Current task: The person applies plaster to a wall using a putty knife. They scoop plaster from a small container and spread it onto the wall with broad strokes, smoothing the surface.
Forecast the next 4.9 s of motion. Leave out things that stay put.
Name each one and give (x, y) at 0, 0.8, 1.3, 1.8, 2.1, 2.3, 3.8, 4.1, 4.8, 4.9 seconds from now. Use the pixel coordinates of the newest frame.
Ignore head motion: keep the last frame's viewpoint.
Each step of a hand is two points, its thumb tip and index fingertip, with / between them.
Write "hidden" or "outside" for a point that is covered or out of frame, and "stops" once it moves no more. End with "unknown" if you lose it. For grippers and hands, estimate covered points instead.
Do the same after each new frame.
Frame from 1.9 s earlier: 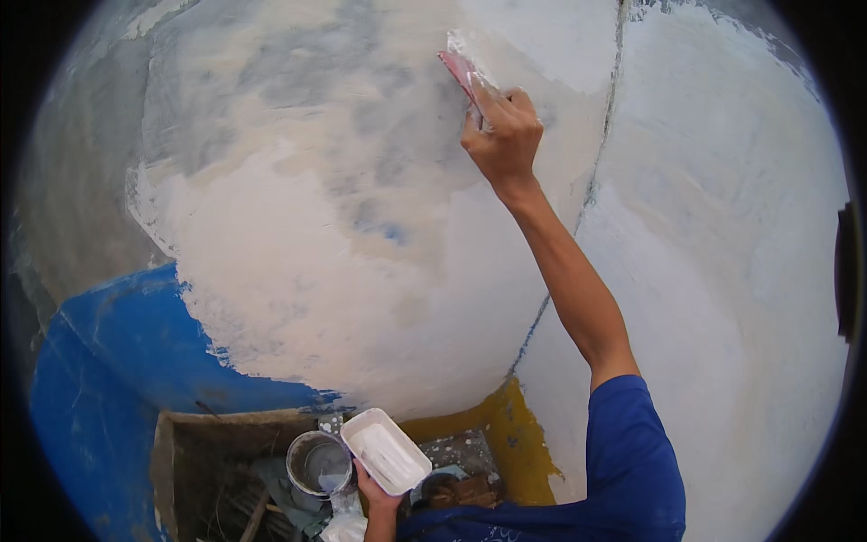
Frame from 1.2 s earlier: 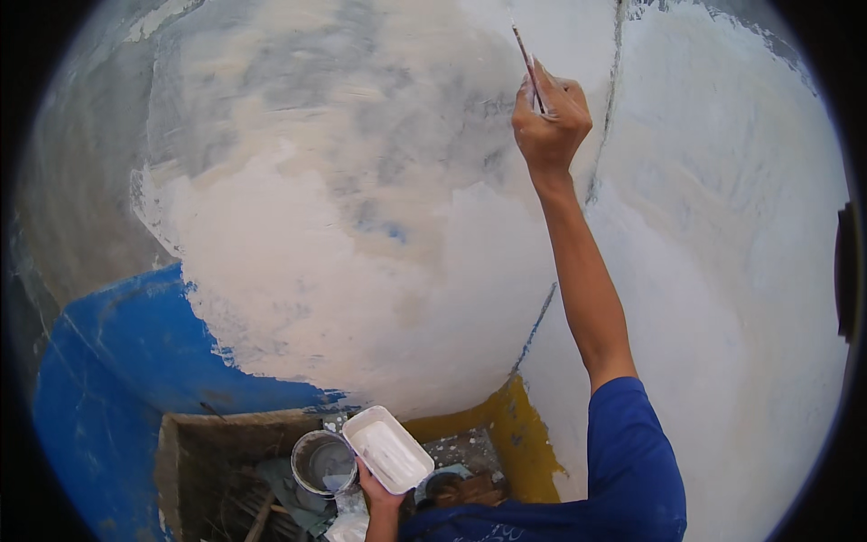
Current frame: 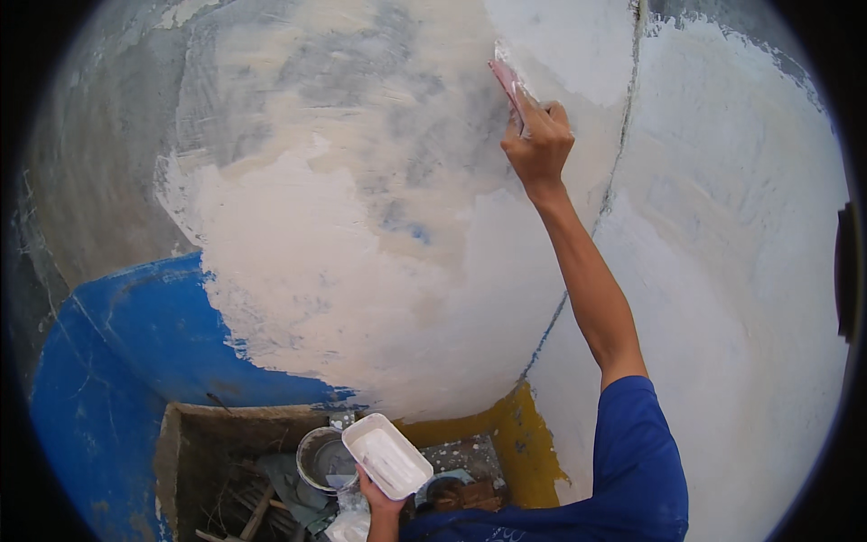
red plastic putty scraper: (512, 83) (570, 61) (481, 63) (569, 63) (423, 98) (488, 57) (537, 7) (519, 33) (567, 58) (565, 66)
right hand: (518, 115)/(514, 87) (562, 77)/(562, 56) (489, 104)/(478, 81) (564, 85)/(567, 62) (458, 130)/(442, 105) (499, 99)/(486, 74) (547, 28)/(550, 9) (541, 43)/(534, 25) (564, 77)/(564, 57) (558, 82)/(559, 60)

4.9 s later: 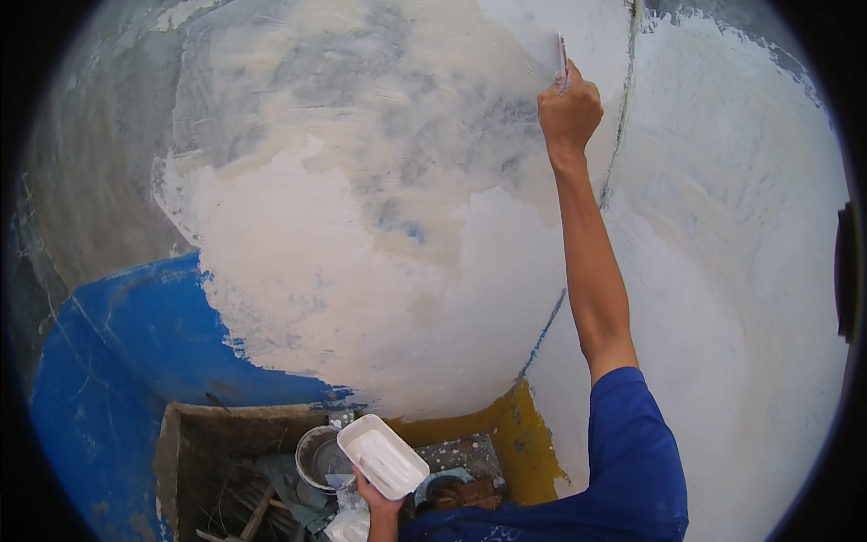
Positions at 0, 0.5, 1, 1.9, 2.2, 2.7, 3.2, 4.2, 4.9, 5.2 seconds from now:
red plastic putty scraper: (562, 64) (489, 46) (535, 42) (612, 96) (518, 131) (563, 137) (498, 122) (568, 108) (586, 91) (532, 97)
right hand: (556, 80)/(556, 58) (494, 76)/(490, 47) (528, 65)/(528, 39) (605, 110)/(610, 95) (539, 149)/(532, 125) (568, 158)/(566, 137) (519, 143)/(516, 115) (576, 130)/(572, 108) (591, 107)/(590, 85) (549, 120)/(538, 97)

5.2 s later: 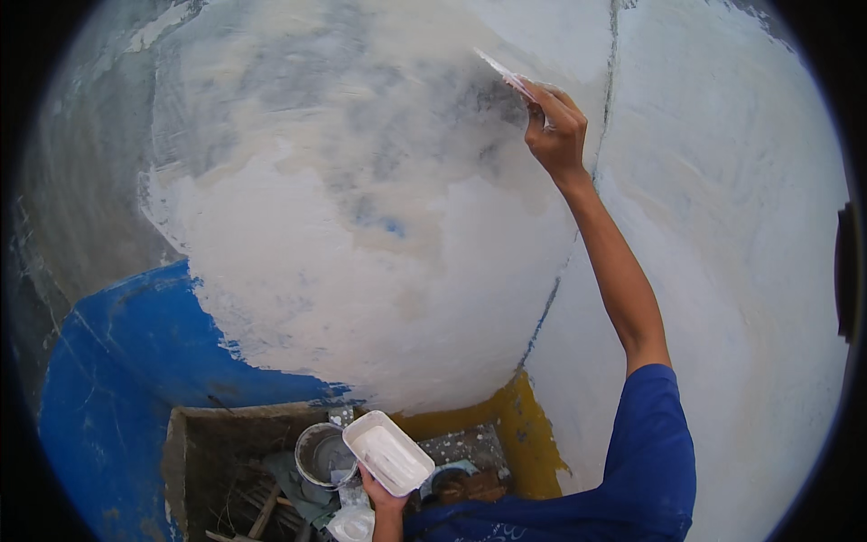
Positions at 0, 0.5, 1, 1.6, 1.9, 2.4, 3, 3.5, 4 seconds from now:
red plastic putty scraper: (511, 79) (487, 93) (476, 119) (542, 55) (441, 135) (493, 101) (471, 99) (441, 328) (409, 449)
right hand: (530, 102)/(517, 78) (518, 112)/(496, 91) (500, 141)/(475, 118) (545, 81)/(537, 52) (472, 154)/(445, 133) (517, 124)/(496, 97) (504, 117)/(483, 89) (457, 317)/(452, 307) (424, 456)/(413, 432)

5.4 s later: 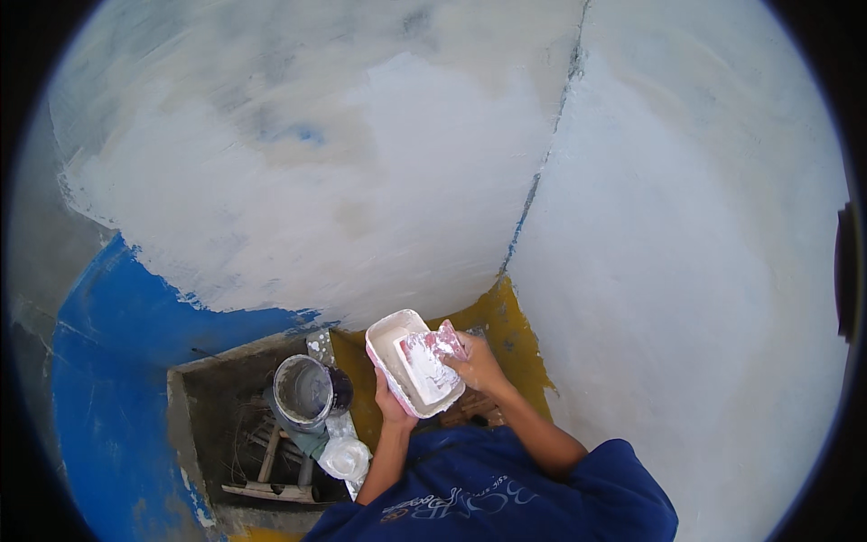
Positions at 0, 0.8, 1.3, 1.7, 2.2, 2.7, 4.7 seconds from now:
red plastic putty scraper: (431, 360) (422, 361) (438, 342) (446, 225) (382, 114) (380, 89) (402, 98)
rectangular plastic plaster container: (413, 363) (415, 356) (413, 353) (398, 357) (372, 371) (372, 375) hidden
left hand: (376, 366)/(401, 346) (383, 363)/(405, 343) (376, 363)/(402, 334) (361, 369)/(384, 341) (339, 380)/(362, 356) (337, 383)/(360, 359) unknown
right hand: (439, 357)/(436, 342) (429, 365)/(423, 350) (452, 331)/(441, 319) (465, 231)/(455, 219) (395, 147)/(377, 115) (397, 126)/(379, 91) (427, 128)/(394, 105)

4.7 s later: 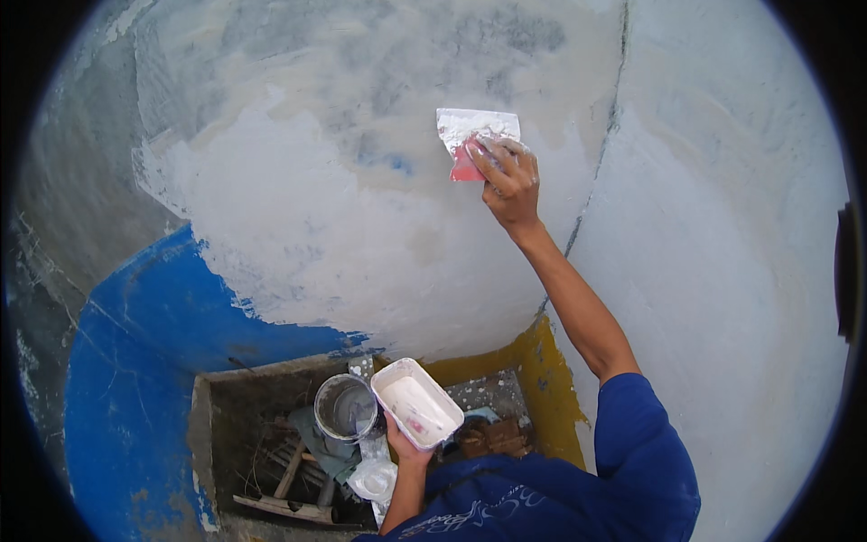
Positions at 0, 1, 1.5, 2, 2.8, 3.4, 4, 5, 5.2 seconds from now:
red plastic putty scraper: (475, 142) (478, 147) (535, 127) (530, 114) (521, 151) (516, 147) (574, 110) (557, 131) (471, 188)
right hand: (494, 169)/(470, 148) (475, 181)/(465, 148) (552, 144)/(551, 120) (535, 141)/(529, 110) (530, 178)/(525, 151) (515, 180)/(510, 150) (574, 131)/(574, 103) (551, 166)/(547, 137) (486, 219)/(468, 193)

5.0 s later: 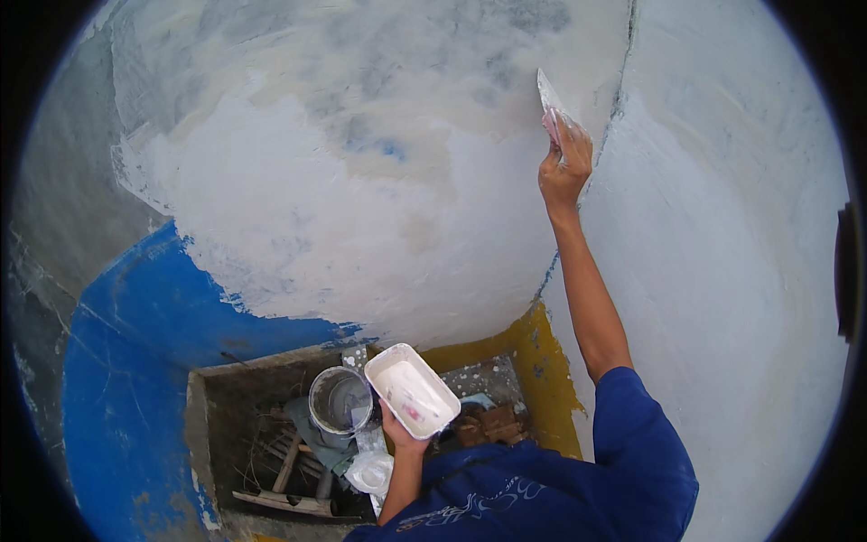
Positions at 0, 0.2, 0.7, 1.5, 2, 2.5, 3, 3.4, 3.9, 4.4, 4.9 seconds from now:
red plastic putty scraper: (555, 114) (466, 172) (485, 183) (574, 140) (475, 286) (430, 359) (430, 362) (428, 380) (423, 383) (409, 377) (424, 372)
right hand: (549, 150)/(546, 120) (481, 204)/(463, 177) (497, 216)/(481, 188) (577, 168)/(578, 141) (486, 297)/(481, 283) (444, 367)/(436, 346) (443, 375)/(431, 351) (442, 387)/(432, 363) (433, 388)/(426, 366) (426, 386)/(406, 366) (437, 387)/(422, 364)

